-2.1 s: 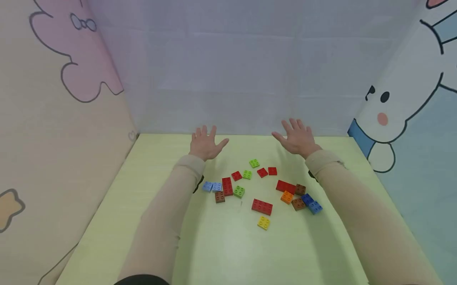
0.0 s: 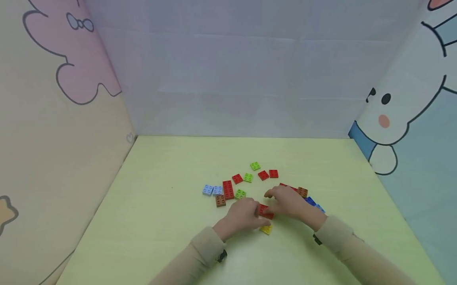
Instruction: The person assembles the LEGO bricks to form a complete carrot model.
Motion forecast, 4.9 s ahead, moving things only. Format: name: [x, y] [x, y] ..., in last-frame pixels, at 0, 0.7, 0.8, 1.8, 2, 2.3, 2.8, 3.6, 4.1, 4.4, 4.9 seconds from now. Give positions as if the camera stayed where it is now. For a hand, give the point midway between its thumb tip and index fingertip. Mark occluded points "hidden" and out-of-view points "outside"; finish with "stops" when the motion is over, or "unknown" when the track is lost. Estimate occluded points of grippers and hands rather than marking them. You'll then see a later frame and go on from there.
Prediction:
yellow square brick: [266, 229] [266, 222] [264, 221] [258, 212] [257, 212] hidden hidden hidden hidden hidden hidden
left hand: [261, 222] [262, 225] [260, 224] [251, 211] stops

